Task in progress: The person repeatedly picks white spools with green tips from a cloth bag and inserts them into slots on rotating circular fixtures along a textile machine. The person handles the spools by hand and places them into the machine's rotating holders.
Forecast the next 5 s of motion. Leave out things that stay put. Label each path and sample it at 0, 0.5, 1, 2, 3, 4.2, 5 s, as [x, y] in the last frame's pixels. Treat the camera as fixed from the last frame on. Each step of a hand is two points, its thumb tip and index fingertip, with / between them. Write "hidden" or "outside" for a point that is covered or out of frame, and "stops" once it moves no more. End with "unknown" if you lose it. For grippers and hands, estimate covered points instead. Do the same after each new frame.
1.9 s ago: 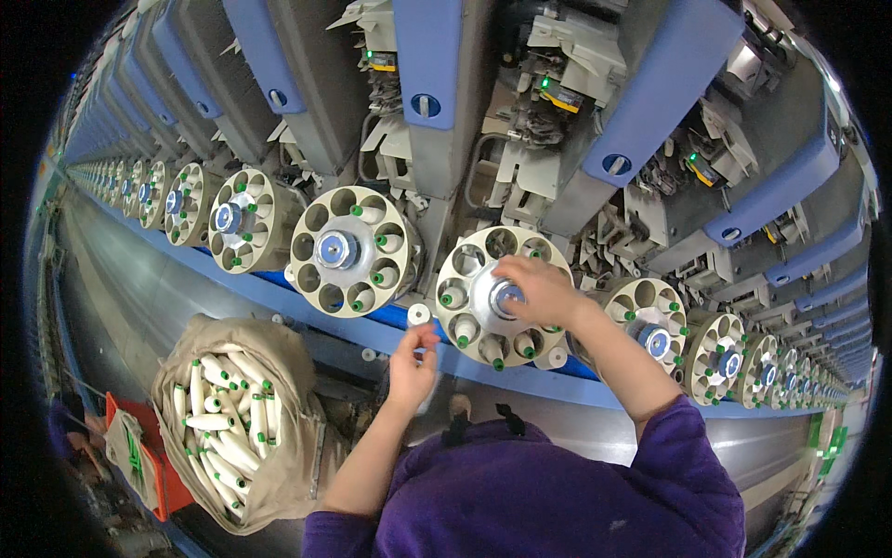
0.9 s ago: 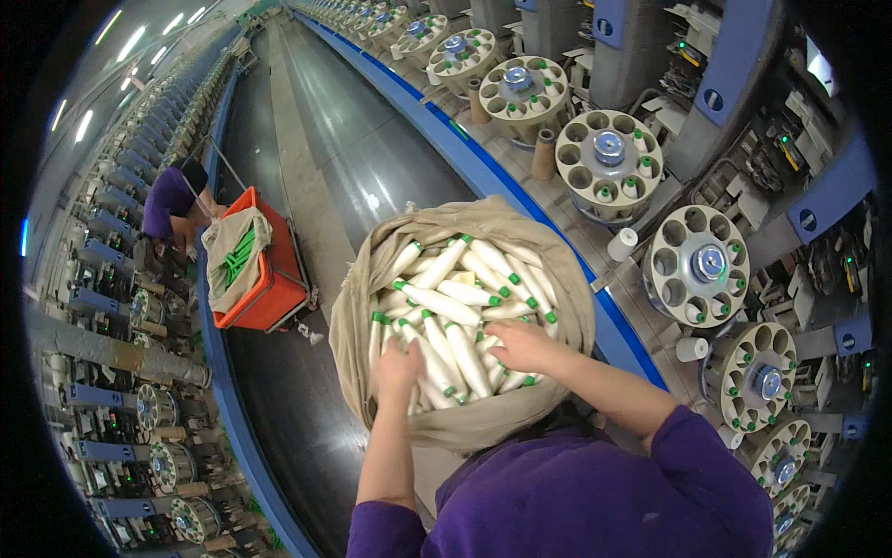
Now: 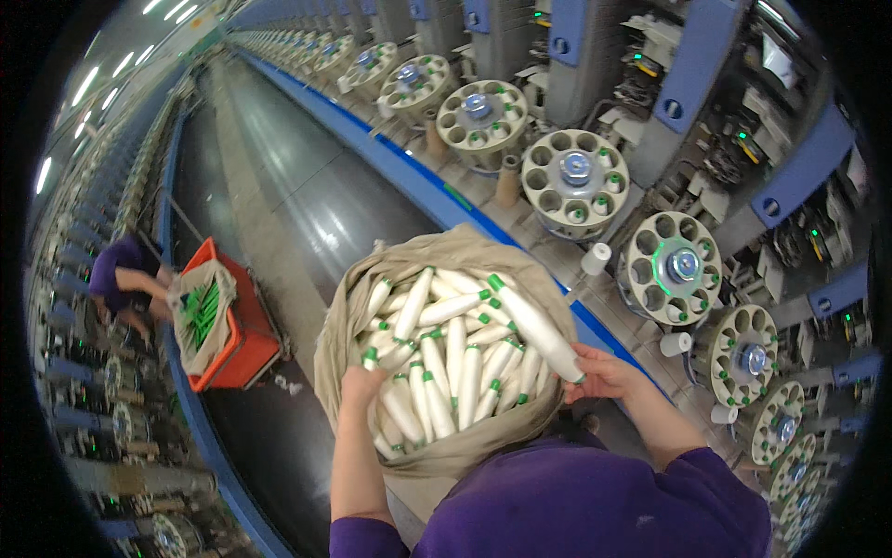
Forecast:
white spool with green tip: [535, 328] [526, 326] [596, 291] hidden hidden hidden hidden
bunch of white spools: [383, 405] [411, 365] [576, 292] [636, 218] [632, 229] [653, 270] hidden
left hand: [386, 374]/[371, 376] [396, 334]/[406, 314] [575, 280]/[587, 260] [635, 203]/[638, 188] [633, 205]/[628, 192] [654, 236]/[657, 235] [650, 256]/[647, 232]
right hand: [578, 359]/[556, 350] [573, 364]/[545, 345] [601, 266]/[586, 264] [686, 233]/[674, 239] [663, 227]/[652, 232] [660, 254]/[653, 260] [684, 277]/[680, 284]

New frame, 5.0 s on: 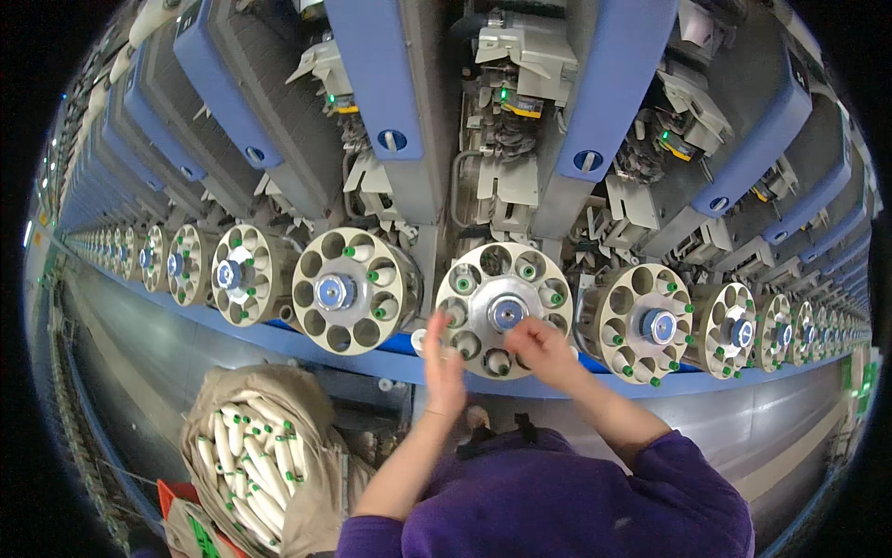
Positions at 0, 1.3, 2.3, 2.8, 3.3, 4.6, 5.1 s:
white spool with green tip: hidden hidden [282, 442] [278, 393] [329, 353] hidden hidden
bunch of white spools: hidden hidden [244, 506] [222, 450] [258, 382] [251, 348] [262, 326]
left hand: [453, 345]/[437, 313] [250, 521]/[250, 521] [216, 491]/[226, 483] [191, 427]/[201, 422] [245, 348]/[268, 348] [223, 309]/[250, 300] [235, 291]/[259, 284]
right hand: [509, 333]/[512, 339] [283, 465]/[272, 462] [285, 448]/[297, 432] [283, 386]/[281, 408] [346, 376]/[337, 348] [277, 333]/[278, 329] [274, 301]/[273, 305]

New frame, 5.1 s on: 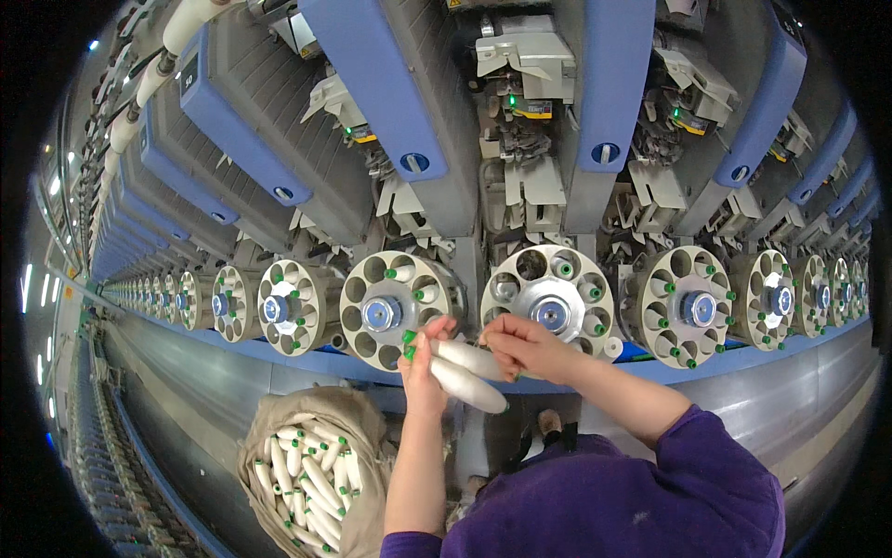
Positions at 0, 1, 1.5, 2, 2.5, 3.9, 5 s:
cloth bag of white spools: [315, 477] [315, 477] [315, 477] [315, 477] [315, 477] [334, 498] [332, 499]
white spool with green tip: hidden [545, 363] [561, 376] [541, 361] hidden hidden hidden
white spool with green tip: hidden hidden hidden hidden hidden outside [547, 505]
left hand: [418, 337]/[442, 322] [537, 391]/[532, 378] [582, 419]/[593, 403] [550, 426]/[541, 405] [528, 511]/[519, 505] outside outside
right hand: [488, 341]/[479, 345] [560, 264]/[564, 271] [566, 384]/[581, 380] [570, 280]/[572, 283] [558, 367]/[545, 350] outside [560, 496]/[567, 481]

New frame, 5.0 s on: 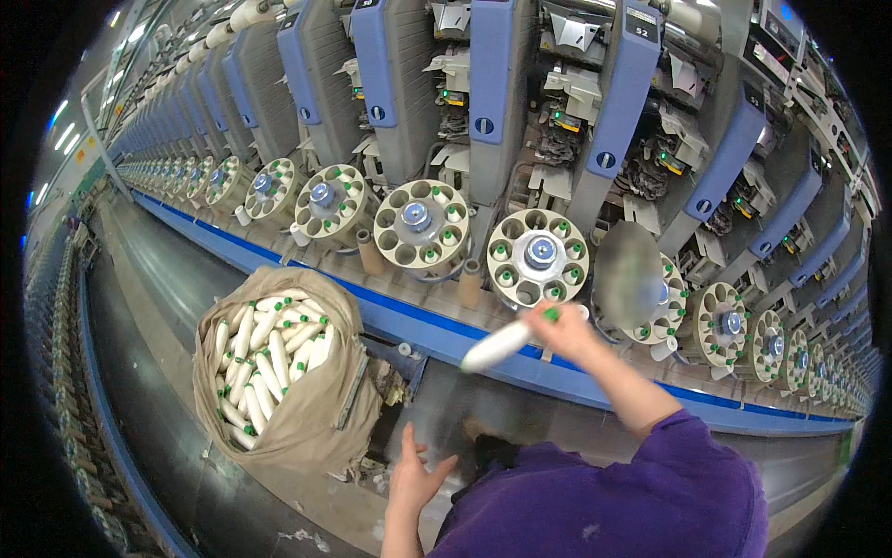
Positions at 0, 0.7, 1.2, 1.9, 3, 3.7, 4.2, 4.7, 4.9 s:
white spool with green tip: hidden hidden hidden [334, 383] [338, 261] [410, 248] [412, 234] hidden hidden
bunch of white spools: hidden hidden hidden hidden [317, 316] [391, 280] [405, 265] [388, 253] [389, 252]
left hand: [453, 462]/[405, 424] [358, 409]/[344, 402] [267, 397]/[264, 391] [297, 335]/[298, 324] [296, 275]/[315, 274] [382, 237]/[401, 241] [397, 227]/[409, 232] [373, 218]/[385, 222] [378, 218]/[387, 222]
right hand: [520, 321]/[524, 326] [530, 213]/[533, 206] [320, 381]/[314, 375] [344, 380]/[351, 369] [362, 267]/[336, 294] [422, 247]/[422, 258] [423, 221]/[421, 227] [447, 213]/[445, 223] [426, 238]/[426, 240]

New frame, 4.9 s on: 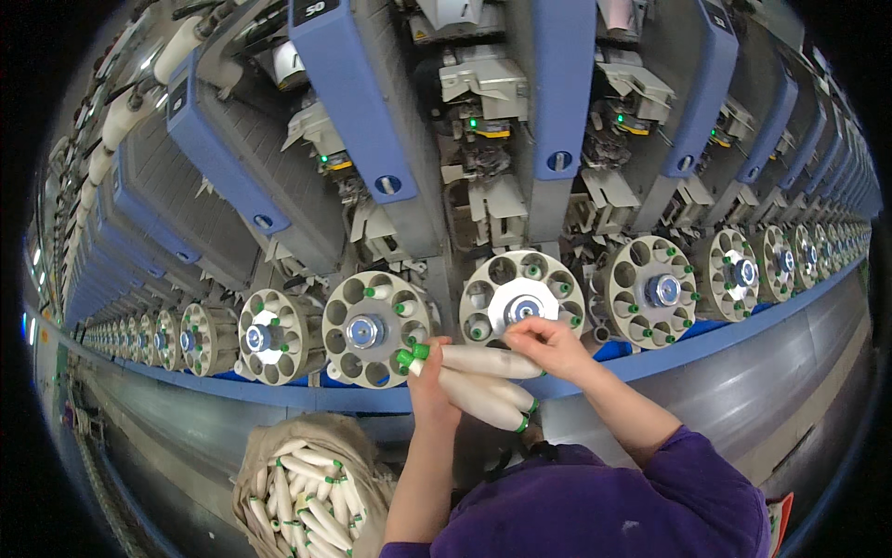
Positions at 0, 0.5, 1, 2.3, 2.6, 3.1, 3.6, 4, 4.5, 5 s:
bunch of white spools: [474, 381] [479, 385] [493, 384] [467, 388] [457, 392] [461, 391] [440, 367] [451, 342] [452, 307] [481, 301]
left hand: [433, 345]/[443, 341] [434, 350]/[444, 347] [474, 360]/[465, 352] [459, 365]/[437, 334] [433, 368]/[404, 340] [438, 374]/[408, 332] [426, 331]/[408, 300] [414, 305]/[395, 283] [433, 284]/[433, 280] [467, 370]/[466, 364]
right hand: [510, 341]/[506, 340] [529, 366]/[524, 346] [527, 335]/[523, 347] [535, 302]/[528, 306] [527, 312]/[526, 306] [472, 378]/[461, 374] [496, 364]/[495, 373] [499, 344]/[484, 327] [495, 326]/[497, 333] [546, 332]/[554, 306]

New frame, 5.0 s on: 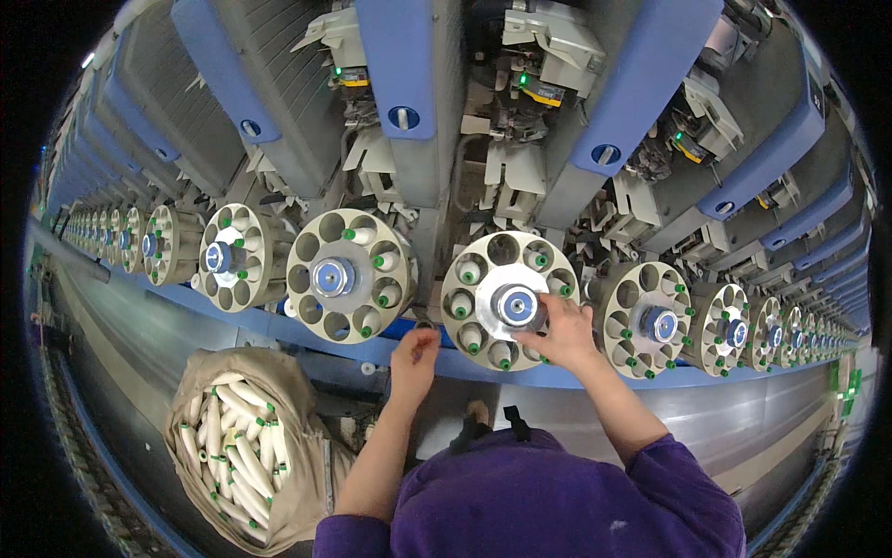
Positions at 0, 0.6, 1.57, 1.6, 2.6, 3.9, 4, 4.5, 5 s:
white spool with green tip: hidden hidden [295, 487] [293, 485] [281, 404] [348, 321] [348, 321] hidden hidden
bunch of white spools: hidden hidden hidden hidden [255, 458] [252, 324] [247, 317] [254, 305] [269, 280]
left hand: [433, 343]/[434, 337] [295, 461]/[287, 454] [272, 486]/[269, 472] [273, 483]/[270, 469] [230, 442]/[244, 418] [233, 304]/[246, 288] [226, 301]/[239, 285] [244, 303]/[256, 284] [268, 271]/[268, 257]
right hand: [529, 327]/[545, 301] [414, 341]/[406, 316] [302, 486]/[297, 466] [303, 481]/[299, 460] [318, 430]/[316, 420] [402, 332]/[410, 341] [369, 351]/[375, 364] [271, 305]/[271, 287] [285, 264]/[283, 265]

